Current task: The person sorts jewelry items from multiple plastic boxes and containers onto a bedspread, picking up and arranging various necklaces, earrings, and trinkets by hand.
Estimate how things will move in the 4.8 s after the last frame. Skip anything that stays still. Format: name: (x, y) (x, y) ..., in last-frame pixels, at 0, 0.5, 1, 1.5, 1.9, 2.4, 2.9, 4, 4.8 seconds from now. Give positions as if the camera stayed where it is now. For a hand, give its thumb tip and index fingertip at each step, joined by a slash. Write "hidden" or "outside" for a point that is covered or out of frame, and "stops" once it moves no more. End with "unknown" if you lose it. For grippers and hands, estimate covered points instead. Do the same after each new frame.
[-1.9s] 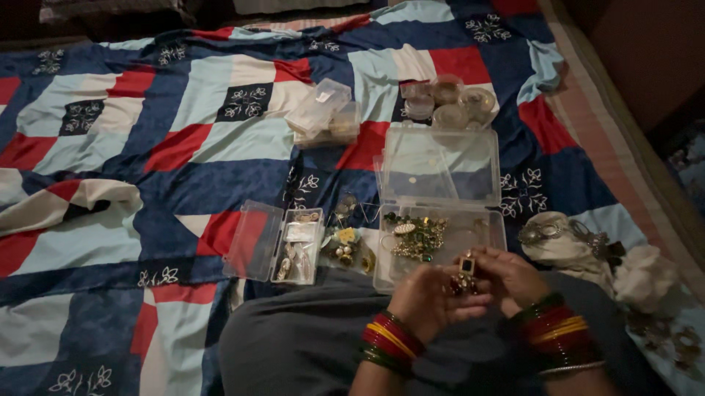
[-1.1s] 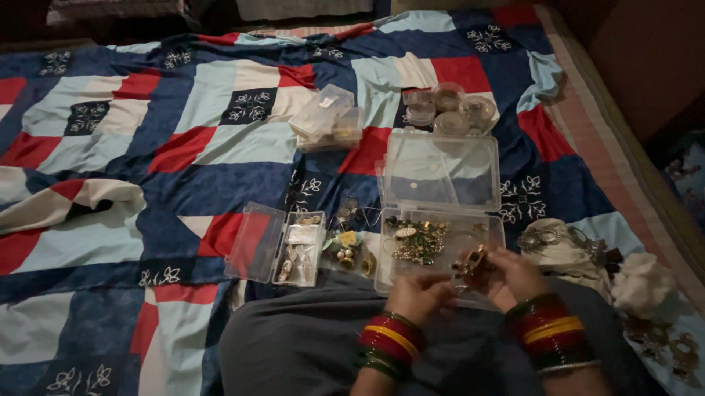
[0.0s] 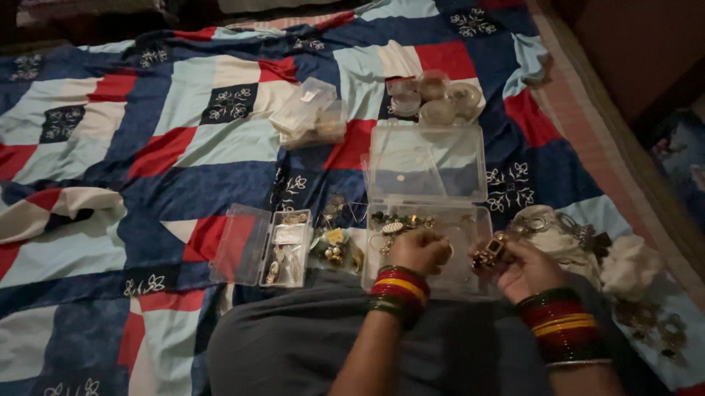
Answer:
small curved silver trinket: (447, 249) (422, 251) (419, 251) (419, 254) (439, 249) (442, 265) (456, 230) (487, 230) (463, 233)
gold jewelry with round pendant and green stones: (408, 224) (408, 224) (408, 224) (408, 224) (408, 224) (408, 224) (408, 224) (451, 263) (443, 263)
left hand: (447, 248)/(444, 248) (415, 248)/(419, 233) (408, 249)/(414, 239) (406, 255)/(417, 239) (428, 252)/(433, 255) (432, 262)/(440, 272) (403, 225)/(406, 226) (437, 262)/(440, 255) (395, 238)/(397, 240)
right hand: (508, 237)/(493, 235) (455, 259)/(451, 243) (434, 257)/(422, 237) (433, 263)/(429, 252) (461, 237)/(446, 242) (453, 257)/(439, 257) (471, 225)/(460, 226) (499, 230)/(483, 225) (478, 228)/(465, 225)

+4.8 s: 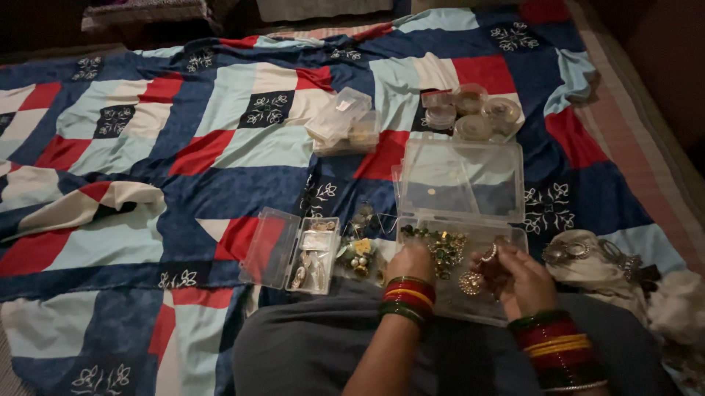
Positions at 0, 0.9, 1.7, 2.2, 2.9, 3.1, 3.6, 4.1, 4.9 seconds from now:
silver chain bracelet: hidden hidden hidden (437, 222) (474, 212) (487, 205) (548, 217) (568, 218) (579, 216)
left hand: (418, 253)/(420, 256) (419, 254)/(424, 249) (417, 226)/(418, 223) (431, 201)/(433, 190) (456, 184)/(450, 167) (461, 190)/(461, 175) (502, 212)/(502, 217) (507, 207)/(506, 201) (519, 202)/(515, 200)
right hand: (505, 250)/(492, 245) (512, 257)/(500, 251) (514, 250)/(499, 243) (499, 248)/(487, 249) (492, 237)/(474, 231) (519, 213)/(499, 216) (569, 185)/(558, 214) (614, 239)/(582, 203) (652, 236)/(594, 212)

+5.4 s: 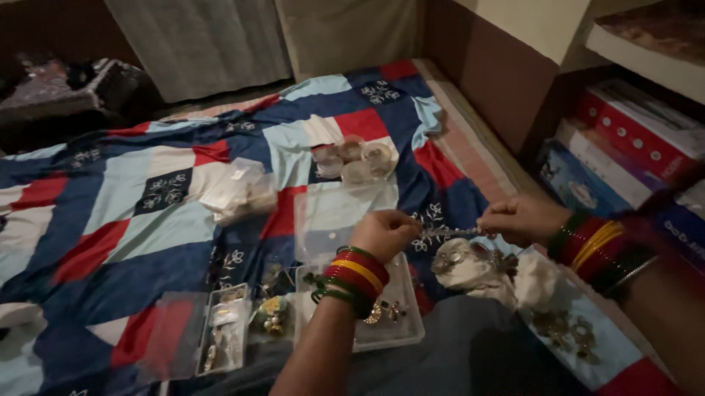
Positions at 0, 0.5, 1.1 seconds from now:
silver chain bracelet: (446, 232) (477, 234) (554, 273)
left hand: (412, 228)/(414, 227) (444, 224)/(443, 224) (503, 268)/(492, 263)
right hand: (480, 223)/(481, 236) (513, 226)/(516, 240) (599, 267)/(588, 263)

